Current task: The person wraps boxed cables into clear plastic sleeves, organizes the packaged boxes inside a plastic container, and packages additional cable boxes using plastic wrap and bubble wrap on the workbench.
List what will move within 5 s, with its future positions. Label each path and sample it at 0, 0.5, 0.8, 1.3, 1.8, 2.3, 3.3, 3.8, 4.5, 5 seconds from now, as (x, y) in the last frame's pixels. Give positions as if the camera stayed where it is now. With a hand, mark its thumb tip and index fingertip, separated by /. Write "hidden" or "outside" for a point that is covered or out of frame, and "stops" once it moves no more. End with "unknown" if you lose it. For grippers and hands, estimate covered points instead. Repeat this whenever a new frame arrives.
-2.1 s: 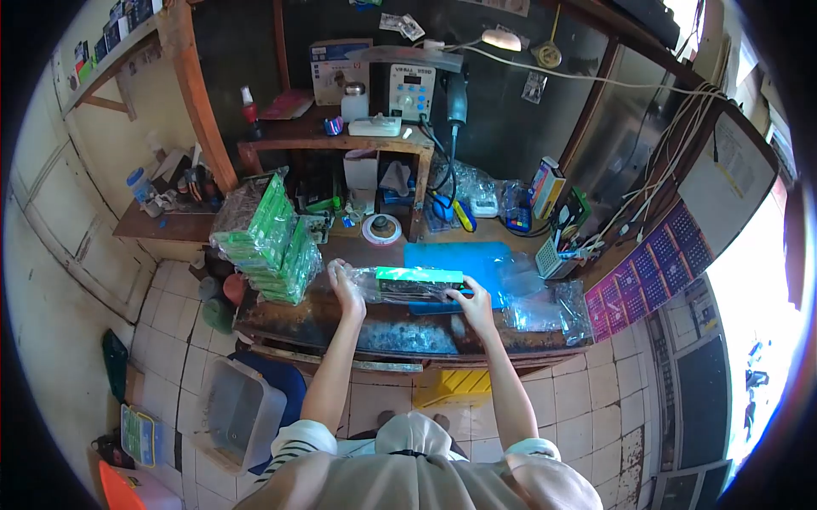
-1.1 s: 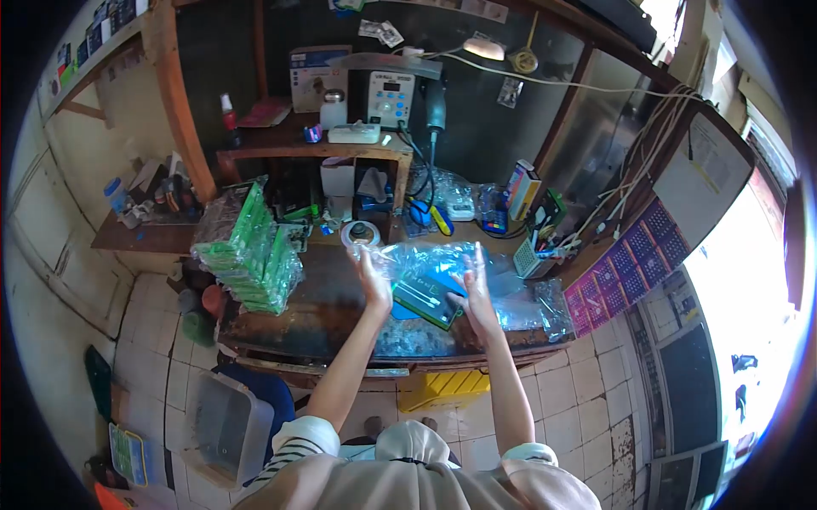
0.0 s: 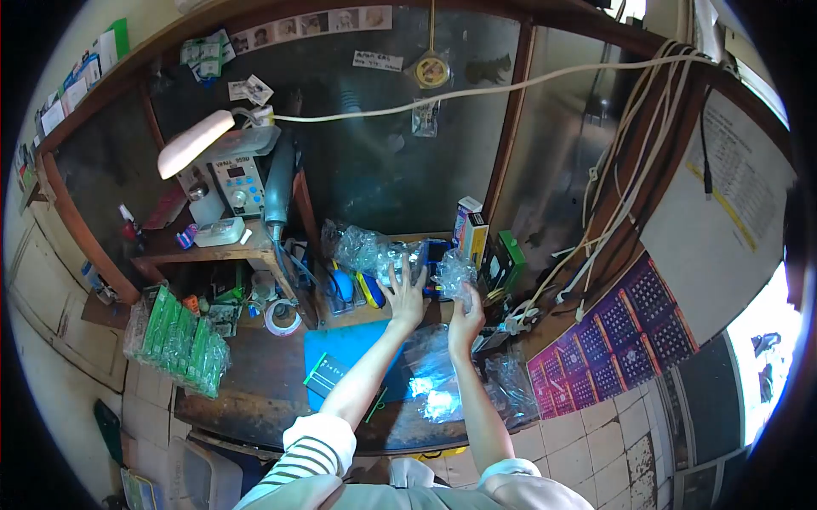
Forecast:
crinkled clear plastic wrapper: (454, 274) (433, 291) (396, 308) (397, 302) (393, 323) (388, 300) hidden hidden hidden hidden
clear bag stuffed with plastic wrap: (361, 247) (356, 255) (360, 257) (365, 269) (367, 265) (353, 273) (373, 278) (376, 280) (362, 262) (362, 262)
left hand: (426, 301)/(422, 271) (384, 283)/(376, 281) (363, 289)/(365, 282) (363, 299)/(357, 305) (372, 304)/(377, 300) (376, 320)/(374, 311) (378, 306)/(376, 298) (384, 331)/(389, 328) (433, 393)/(431, 361) (433, 396)/(434, 373)
right hand: (458, 299)/(464, 284) (435, 300)/(448, 292) (407, 311)/(398, 290) (400, 299)/(398, 280) (390, 310)/(380, 303) (385, 316)/(379, 306) (385, 325)/(386, 307) (399, 289)/(397, 282) (443, 395)/(449, 369) (458, 381)/(455, 373)

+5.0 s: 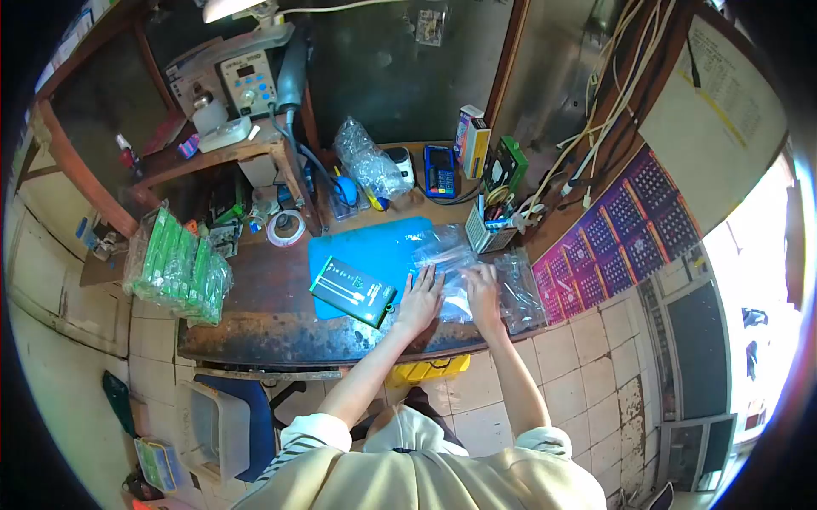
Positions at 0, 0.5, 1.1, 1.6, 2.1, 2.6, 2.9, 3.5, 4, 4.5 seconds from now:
flat clear plastic sleeve: (449, 265) (462, 272) (388, 276) (298, 314) (278, 318) (261, 332) (265, 332) (268, 329) (259, 336) (232, 351)
left hand: (441, 297)/(442, 273) (436, 295)/(421, 265) (315, 318)/(312, 309) (244, 333)/(243, 326) (261, 313)/(238, 281) (296, 300)/(290, 298) (294, 295)/(292, 294) (306, 279)/(299, 282) (283, 280)/(286, 277) (262, 319)/(260, 304)
right hand: (468, 278)/(464, 270) (505, 232)/(504, 225) (441, 201)/(437, 201) (338, 241)/(350, 242) (323, 270)/(335, 290) (316, 308)/(323, 303) (331, 297)/(335, 292) (334, 290)/(340, 288) (314, 305)/(313, 296) (287, 322)/(285, 315)

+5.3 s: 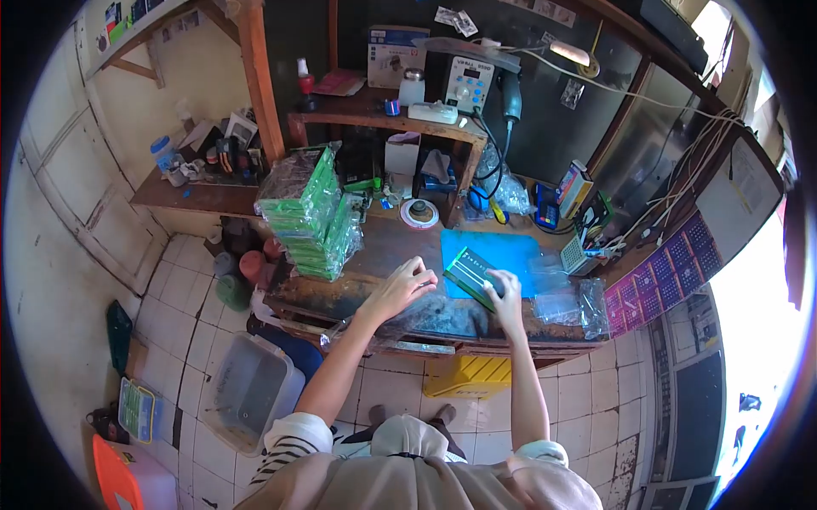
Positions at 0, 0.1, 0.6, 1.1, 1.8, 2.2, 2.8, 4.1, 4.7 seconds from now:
black and green cable box: (475, 278) (477, 280) (488, 273) (506, 252) (529, 203) (552, 200) (524, 215) (508, 234) (509, 241)
flat clear plastic sleeve: (380, 320) (383, 320) (435, 308) (447, 311) (466, 289) (466, 290) (463, 296) (467, 315) (473, 318)
left hand: (434, 289)/(430, 284) (439, 288)/(435, 283) (463, 273)/(460, 268) (471, 261)/(468, 254) (476, 247)/(478, 238) (489, 248)/(491, 240) (487, 248)/(490, 239) (465, 266)/(462, 259) (460, 268)/(464, 265)
right hand: (484, 289)/(491, 273) (491, 291)/(510, 270) (503, 284)/(524, 249) (505, 251)/(519, 219) (530, 226)/(532, 214) (541, 220)/(537, 207) (523, 238)/(517, 225) (511, 260)/(508, 242) (514, 265)/(512, 243)

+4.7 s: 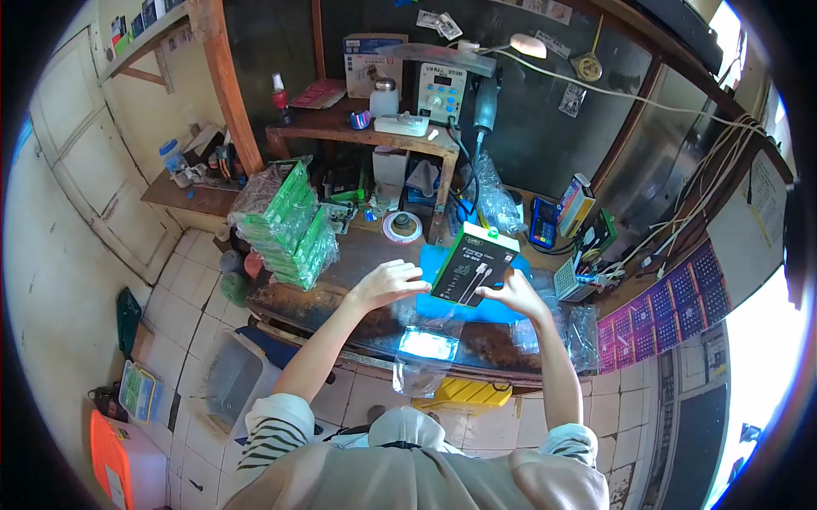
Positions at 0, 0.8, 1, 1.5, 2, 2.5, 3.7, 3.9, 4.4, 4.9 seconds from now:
black and green cable box: (475, 265) (470, 259) (461, 242) (460, 253) (458, 277) (455, 282) (445, 289) (453, 290) (434, 305) (450, 300)
flat clear plastic sleeve: (428, 344) (425, 338) (429, 338) (445, 341) (443, 334) (451, 324) (444, 293) (455, 281) (443, 267) (457, 260)
left hand: (419, 291)/(423, 288) (438, 284)/(427, 260) (438, 274)/(423, 246) (440, 285)/(420, 224) (438, 287)/(436, 237) (439, 259)/(436, 252) (436, 264)/(436, 260) (441, 237)/(442, 239) (439, 257)/(435, 238) (443, 258)/(440, 261)
right hand: (479, 292)/(482, 267) (470, 290)/(479, 260) (467, 297)/(488, 249) (475, 287)/(502, 240) (478, 292)/(494, 242) (475, 263)/(479, 255) (470, 266)/(469, 266) (488, 247)/(486, 247) (476, 243)/(474, 243) (479, 265)/(479, 264)

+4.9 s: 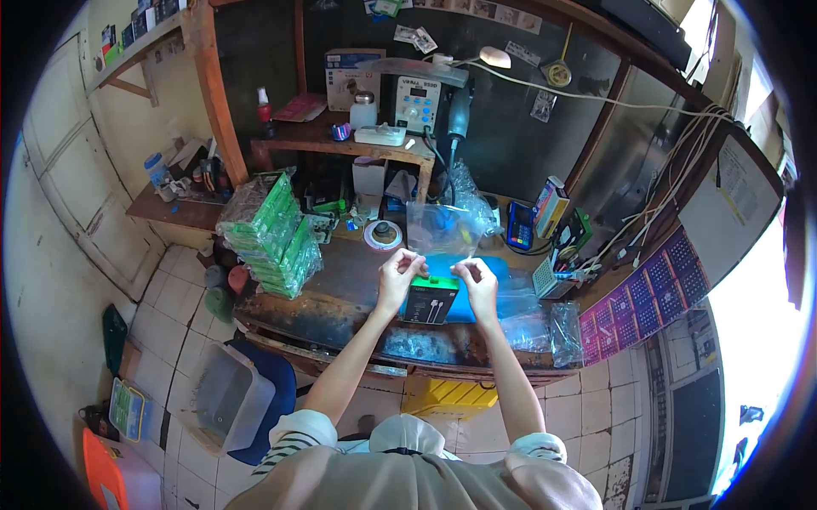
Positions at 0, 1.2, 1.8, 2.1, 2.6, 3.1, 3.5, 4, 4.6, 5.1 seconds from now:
black and green cable box: (431, 300) (431, 297) (405, 300) (310, 353) (200, 383) (216, 369) (235, 370) (236, 365) (236, 372) (236, 372)
flat clear plastic sleeve: (437, 261) (431, 297) (405, 300) (310, 353) (200, 383) (216, 369) (235, 370) (236, 365) (236, 372) (236, 372)
left hand: (423, 260)/(421, 263) (425, 307)/(415, 281) (401, 325)/(385, 321) (302, 371)/(296, 371) (192, 418)/(185, 411) (225, 379)/(218, 371) (241, 382)/(234, 371) (239, 372)/(234, 361) (216, 354)/(216, 345) (219, 222)/(221, 210)
right hand: (458, 265)/(458, 264) (438, 303)/(443, 276) (431, 306)/(426, 305) (333, 365)/(339, 363) (224, 399)/(227, 383) (234, 386)/(232, 373) (249, 379)/(251, 375) (251, 381)/(249, 376) (234, 361)/(228, 352) (242, 231)/(267, 203)

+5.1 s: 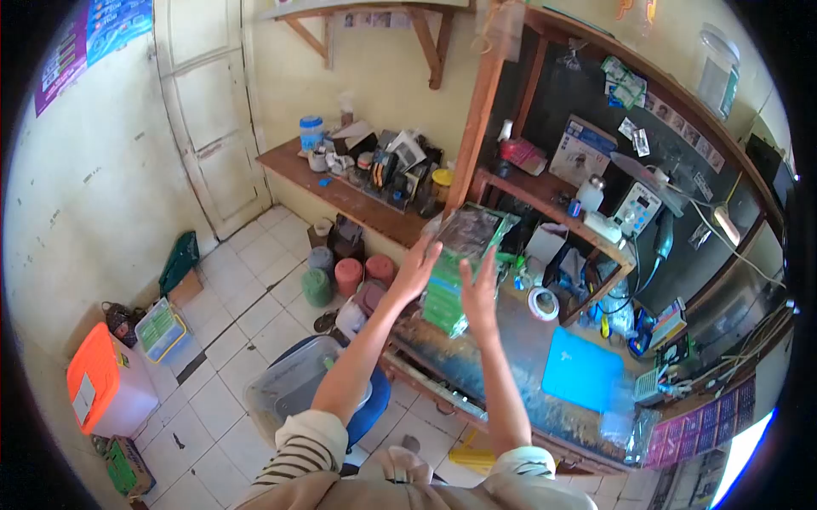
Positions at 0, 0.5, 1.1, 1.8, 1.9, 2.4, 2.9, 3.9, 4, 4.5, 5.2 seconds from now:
black and green cable box: (468, 232) (501, 244) (519, 371) (546, 371) (549, 370) (546, 385) (546, 379) (550, 380) (552, 378) (560, 388) (573, 385)
crinkled clear plastic wrapper: (468, 232) (501, 239) (520, 379) (557, 384) (560, 384) (552, 387) (546, 377) (543, 376) (531, 367) (529, 335) (599, 378)
left hand: (441, 244)/(435, 228) (498, 274)/(499, 254) (508, 378)/(498, 362) (552, 389)/(526, 365) (555, 384)/(532, 360) (530, 370)/(522, 371) (515, 363)/(511, 351) (519, 353)/(522, 344) (510, 349)/(510, 338) (496, 326)/(492, 322) (595, 393)/(602, 374)
right hand: (462, 264)/(493, 246) (518, 269)/(524, 261) (549, 408)/(564, 392) (590, 419)/(589, 410) (594, 415)/(592, 409) (587, 410)/(595, 409) (588, 402)/(588, 395) (583, 390)/(585, 381) (583, 388)/(587, 380) (586, 398)/(587, 399) (604, 383)/(616, 368)

